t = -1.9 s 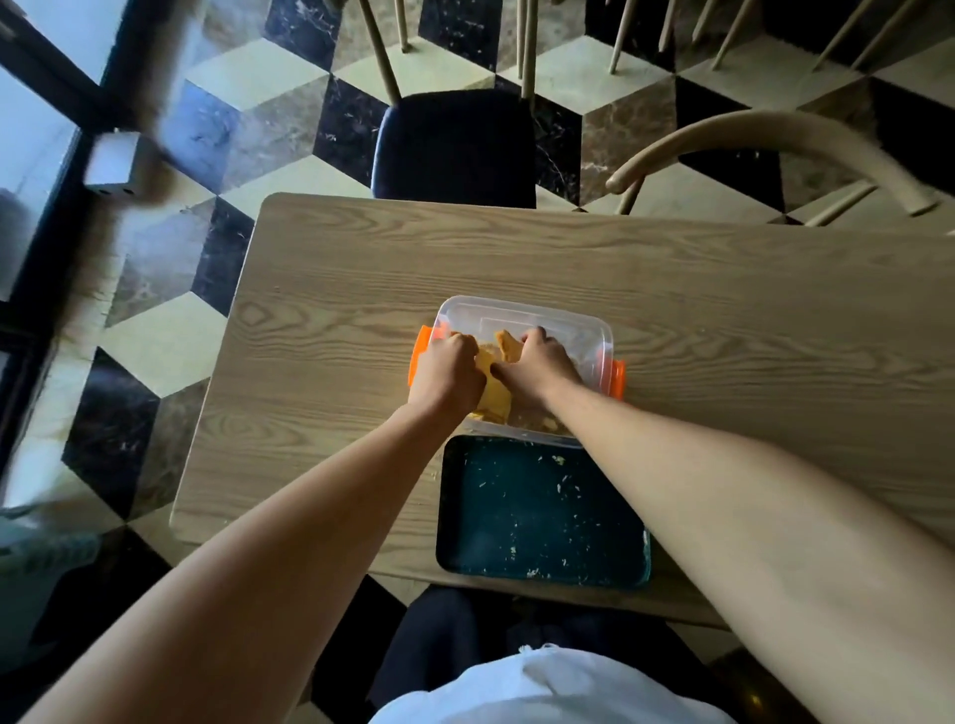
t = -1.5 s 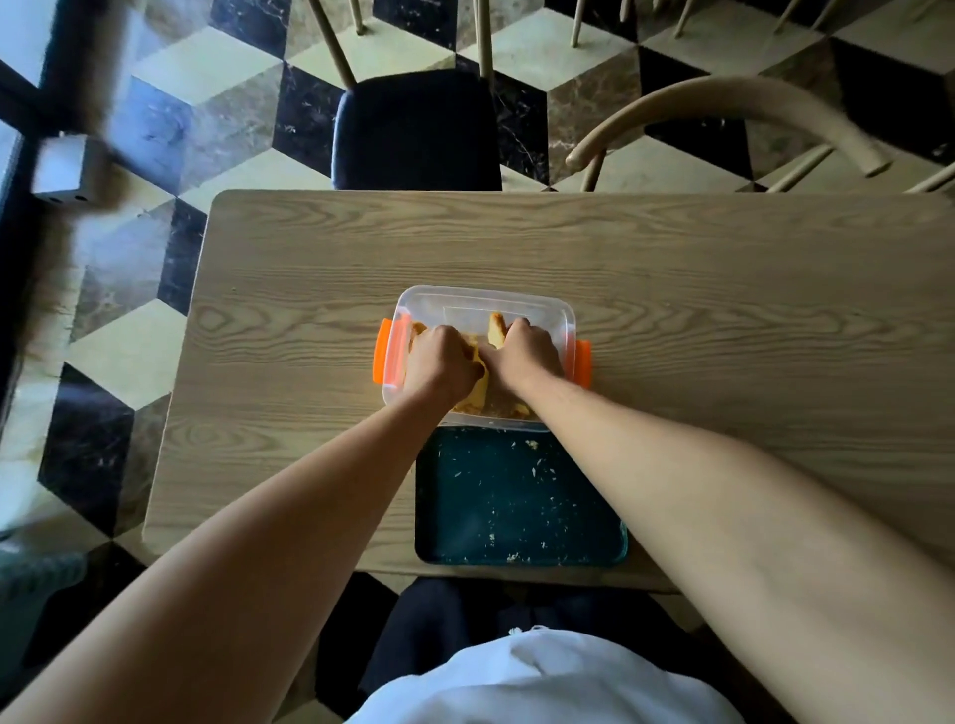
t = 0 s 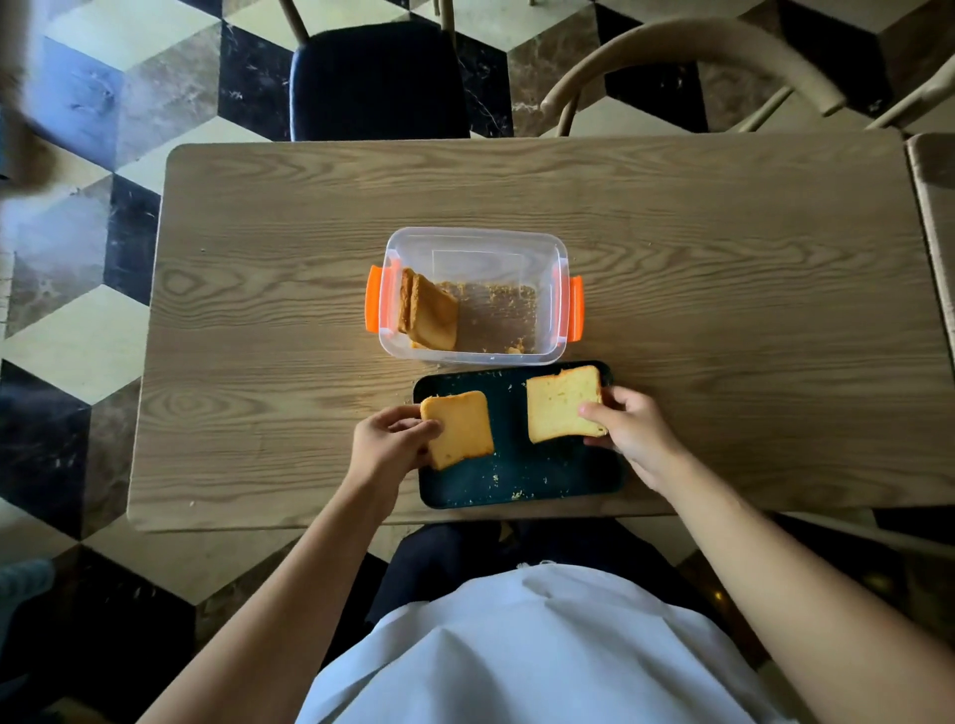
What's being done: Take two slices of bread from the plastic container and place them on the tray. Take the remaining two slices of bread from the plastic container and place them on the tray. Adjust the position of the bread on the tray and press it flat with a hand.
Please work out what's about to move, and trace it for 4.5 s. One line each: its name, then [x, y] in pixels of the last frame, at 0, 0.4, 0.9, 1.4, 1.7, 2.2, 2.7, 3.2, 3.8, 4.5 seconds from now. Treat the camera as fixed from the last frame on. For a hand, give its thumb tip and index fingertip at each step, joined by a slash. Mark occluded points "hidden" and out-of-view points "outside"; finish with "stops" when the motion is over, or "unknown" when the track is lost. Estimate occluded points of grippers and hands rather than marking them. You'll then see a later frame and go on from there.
slice of bread: [458, 428] [465, 409] stops
slice of bread with a browned side: [434, 313] [434, 313] [434, 313] [429, 313] [432, 314] [472, 320] [491, 300] [607, 452] [563, 456] [572, 461]
slice of bread: [407, 302] [407, 302] [407, 302] [404, 288] [410, 286] [431, 280] [454, 273] [416, 451] [482, 464] [474, 466]
left hand: [438, 428]/[435, 419] [450, 409]/[442, 401] [426, 378]/[426, 377] [399, 303]/[398, 292] [413, 301]/[405, 285] [452, 301]/[445, 295] [448, 289]/[442, 299] [400, 464]/[397, 469] [503, 482]/[460, 456] [440, 459]/[424, 449]
right hand: [581, 407]/[582, 397] [589, 403]/[604, 390] [527, 376]/[523, 380] [406, 303]/[445, 292] [405, 299]/[449, 281] [459, 308]/[474, 312] [487, 296]/[507, 282] [624, 450]/[627, 436] [541, 462]/[578, 436] [496, 459]/[504, 427]

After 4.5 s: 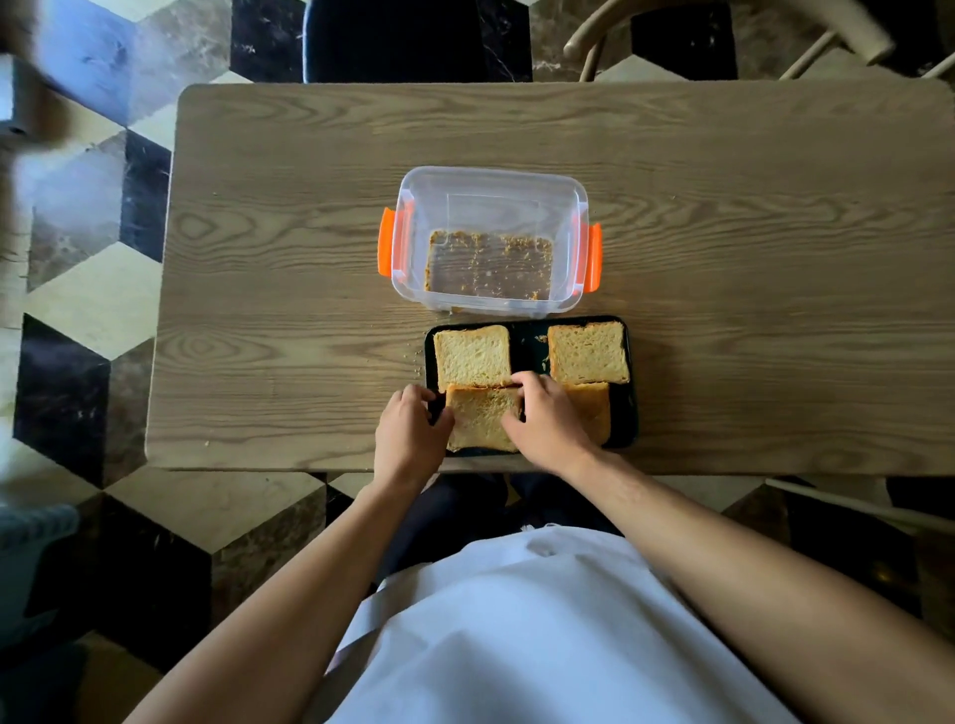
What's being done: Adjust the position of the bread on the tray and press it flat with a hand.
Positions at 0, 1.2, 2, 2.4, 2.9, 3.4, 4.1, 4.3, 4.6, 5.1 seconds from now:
left hand: [448, 409]/[432, 399] [450, 376]/[431, 363] [446, 421]/[439, 430] [439, 424]/[425, 422] [452, 412]/[440, 400] [553, 362]/[547, 336] [556, 355]/[555, 353] [555, 354]/[554, 354] [538, 379]/[520, 368] [553, 402]/[534, 391]
right hand: [504, 409]/[513, 379] [477, 355]/[498, 332] [503, 401]/[508, 390] [498, 413]/[509, 396] [498, 418]/[506, 408] [629, 390]/[626, 359] [623, 381]/[623, 337] [623, 381]/[624, 336] [633, 392]/[633, 367] [606, 410]/[610, 382]

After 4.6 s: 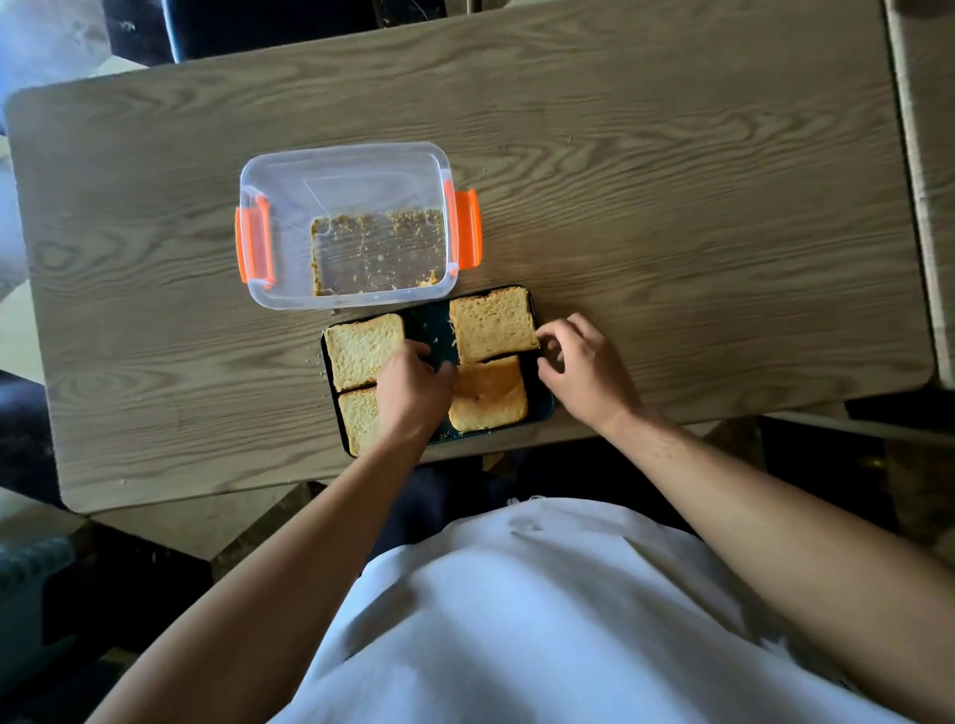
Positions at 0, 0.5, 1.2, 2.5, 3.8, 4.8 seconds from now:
left hand: [446, 364]/[429, 354] [465, 385]/[449, 375] [476, 383]/[471, 379] [470, 390]/[474, 382] [453, 372]/[457, 349] [404, 412]/[414, 391]
right hand: [544, 363]/[542, 337] [519, 386]/[524, 355] [524, 383]/[537, 354] [536, 389]/[537, 363] [534, 376]/[514, 348] [471, 398]/[465, 360]

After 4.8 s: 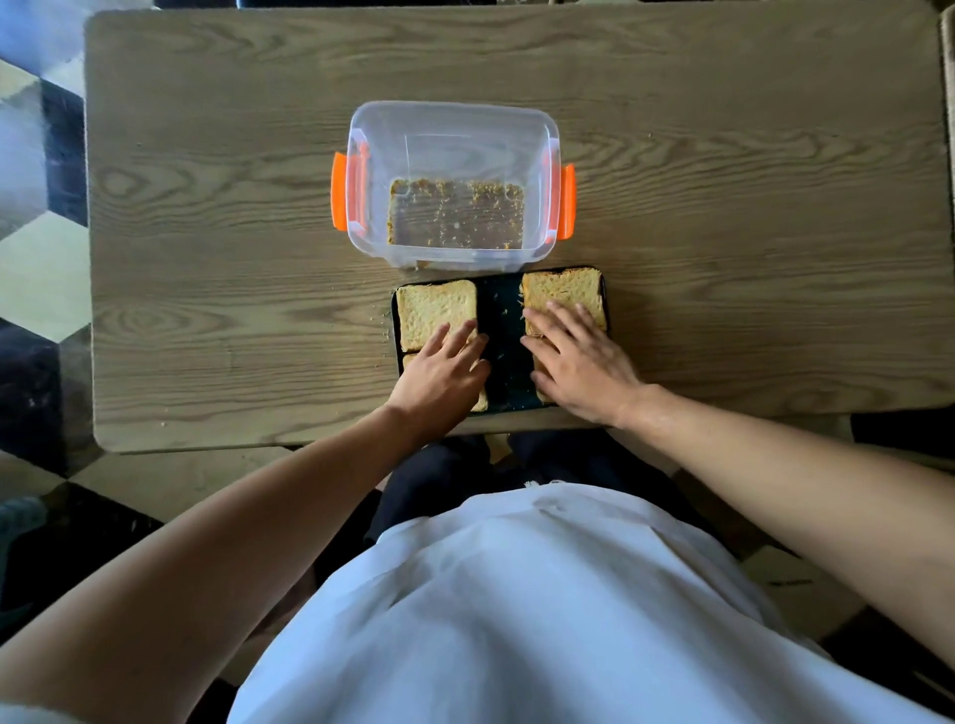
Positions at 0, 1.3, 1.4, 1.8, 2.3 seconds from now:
left hand: [467, 380]/[475, 362] [485, 380]/[473, 312] [491, 380]/[475, 313] [501, 368]/[465, 294] [509, 357]/[455, 279]
right hand: [535, 373]/[529, 336] [537, 361]/[548, 300] [534, 357]/[548, 298] [537, 348]/[561, 283] [538, 350]/[566, 284]

